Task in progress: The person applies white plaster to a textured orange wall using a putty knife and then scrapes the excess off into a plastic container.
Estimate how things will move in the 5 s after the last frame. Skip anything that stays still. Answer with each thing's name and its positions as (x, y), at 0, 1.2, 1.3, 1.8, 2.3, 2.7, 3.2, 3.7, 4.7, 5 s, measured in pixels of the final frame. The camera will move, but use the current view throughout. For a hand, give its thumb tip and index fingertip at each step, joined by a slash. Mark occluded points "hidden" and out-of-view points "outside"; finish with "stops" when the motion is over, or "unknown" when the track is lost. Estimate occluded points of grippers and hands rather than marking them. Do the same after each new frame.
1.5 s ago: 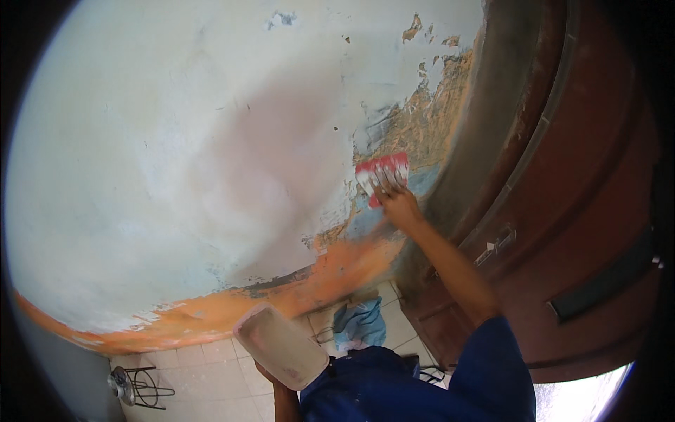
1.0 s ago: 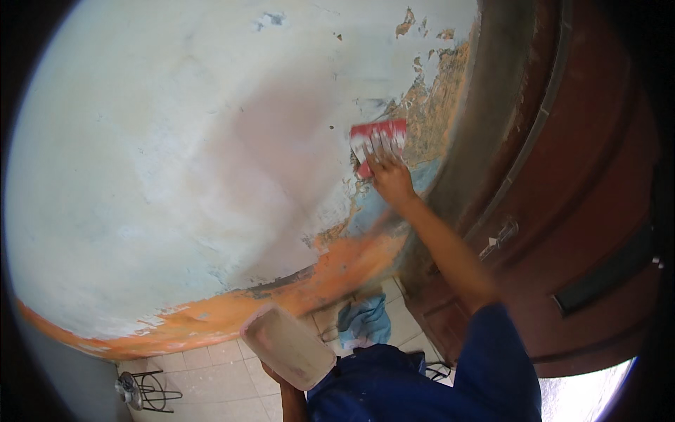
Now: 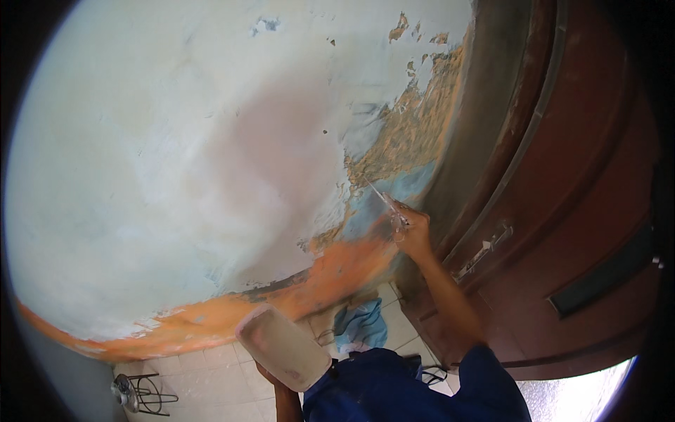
red putty knife: (386, 202) (425, 163) (395, 170) (399, 149) (432, 151) (390, 122) (393, 138) (385, 211) (370, 122) (379, 215)
pink plastic plaster container: (284, 347) (285, 346) (288, 347) (279, 337) (286, 337) (284, 338) (285, 325) (288, 346) (288, 354) (287, 356)
left hand: (258, 352)/(267, 335) (257, 346)/(266, 329) (257, 347)/(267, 329) (256, 341)/(265, 323) (260, 336)/(270, 318) (259, 336)/(269, 317) (260, 328)/(271, 310) (259, 348)/(269, 328) (261, 357)/(272, 336) (260, 357)/(271, 337)
right hand: (392, 222)/(388, 202) (433, 165)/(435, 160) (410, 169)/(412, 164) (414, 144)/(421, 139) (434, 160)/(441, 155) (386, 160)/(379, 132) (384, 179)/(381, 152) (389, 234)/(384, 219) (386, 171)/(374, 151) (391, 231)/(381, 216)

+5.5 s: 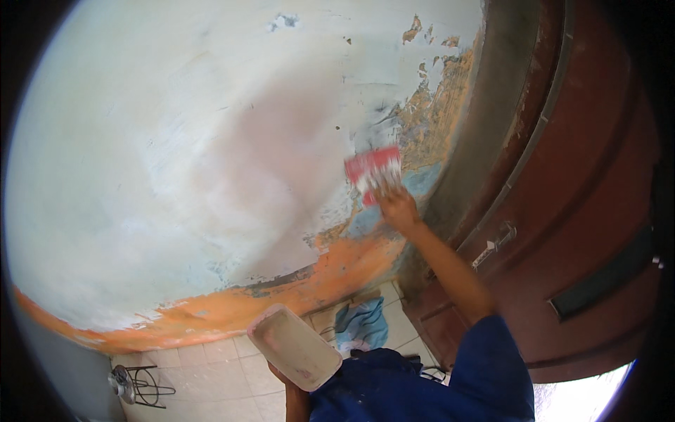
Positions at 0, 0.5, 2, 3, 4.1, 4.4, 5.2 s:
red putty knife: (374, 170) (376, 130) (372, 259) (381, 193) (410, 206) (357, 304) (344, 321)
pink plastic plaster container: (294, 347) (294, 345) (313, 329) hidden (306, 338) (319, 329) (326, 334)
left hand: (266, 348)/(278, 328) (266, 346)/(280, 325) (272, 331)/(291, 311) unknown
right hand: (386, 201)/(374, 183) (385, 176)/(376, 158) (390, 260)/(386, 247) (390, 216)/(380, 204) (424, 216)/(425, 206) (374, 302)/(370, 292) (361, 334)/(360, 311)

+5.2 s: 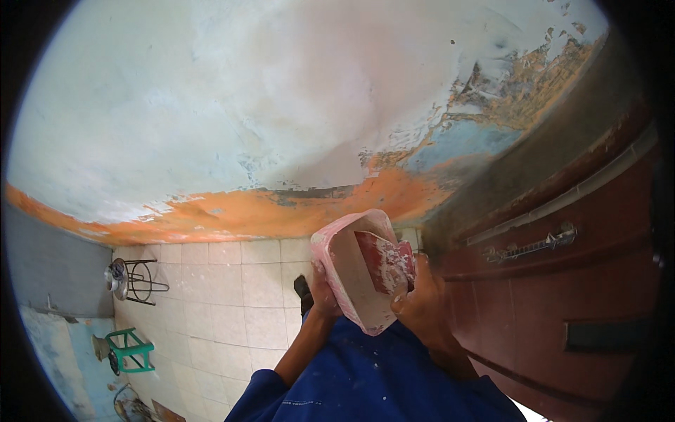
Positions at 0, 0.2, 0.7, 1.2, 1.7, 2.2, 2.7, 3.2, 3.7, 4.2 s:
red putty knife: (386, 263) (384, 263) (379, 269) (378, 274) (402, 267) (445, 240) (501, 116) (479, 101) (470, 129) (527, 103)
pink plastic plaster container: (356, 271) (356, 272) (357, 275) (361, 274) (353, 272) (351, 269) (336, 265) (338, 259) (338, 263) (327, 263)
left hand: (311, 259)/(341, 239) (311, 260)/(340, 240) (316, 263)/(346, 246) (319, 258)/(349, 244) (307, 255)/(331, 235) (314, 259)/(338, 242) (307, 256)/(327, 239) (302, 251)/(321, 234) (297, 254)/(315, 235) (293, 255)/(310, 235)
right hand: (398, 283)/(408, 256) (397, 279)/(404, 254) (389, 284)/(392, 264) (383, 294)/(386, 271) (413, 272)/(416, 263) (451, 256)/(450, 231) (499, 141)/(505, 121) (474, 122)/(481, 101) (470, 148)/(474, 132) (511, 119)/(524, 106)

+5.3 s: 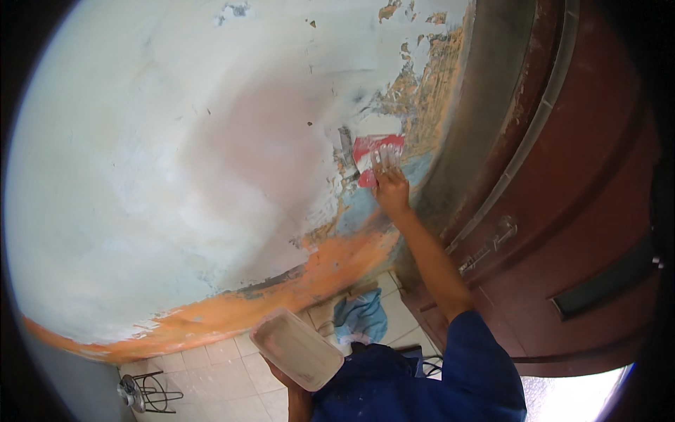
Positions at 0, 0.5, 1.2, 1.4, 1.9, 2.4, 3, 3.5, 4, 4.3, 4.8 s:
red putty knife: (378, 154) (381, 131) (380, 142) (366, 157) (375, 166) (357, 212) (341, 154) (352, 207) (349, 212) (349, 201) (354, 218)
pink plastic plaster container: (296, 350) (293, 352) (291, 349) (286, 356) (285, 349) (284, 345) (276, 354) (277, 347) (277, 348) (278, 349) (274, 341)
left hand: (264, 351)/(272, 329) (262, 357)/(267, 336) (261, 355)/(265, 337) (255, 362)/(257, 339) (260, 355)/(259, 338) (257, 355)/(260, 335) (253, 359)/(251, 341) (248, 354)/(253, 334) (250, 357)/(253, 339) (249, 358)/(253, 339) (248, 348)/(251, 331)
right hand: (378, 180)/(373, 160) (385, 158)/(384, 134) (377, 173)/(383, 146) (367, 182)/(362, 160) (379, 191)/(379, 170) (369, 230)/(360, 211) (349, 182)/(346, 159) (361, 224)/(353, 209) (355, 228)/(348, 215) (354, 223)/(349, 208) (359, 233)/(352, 220)

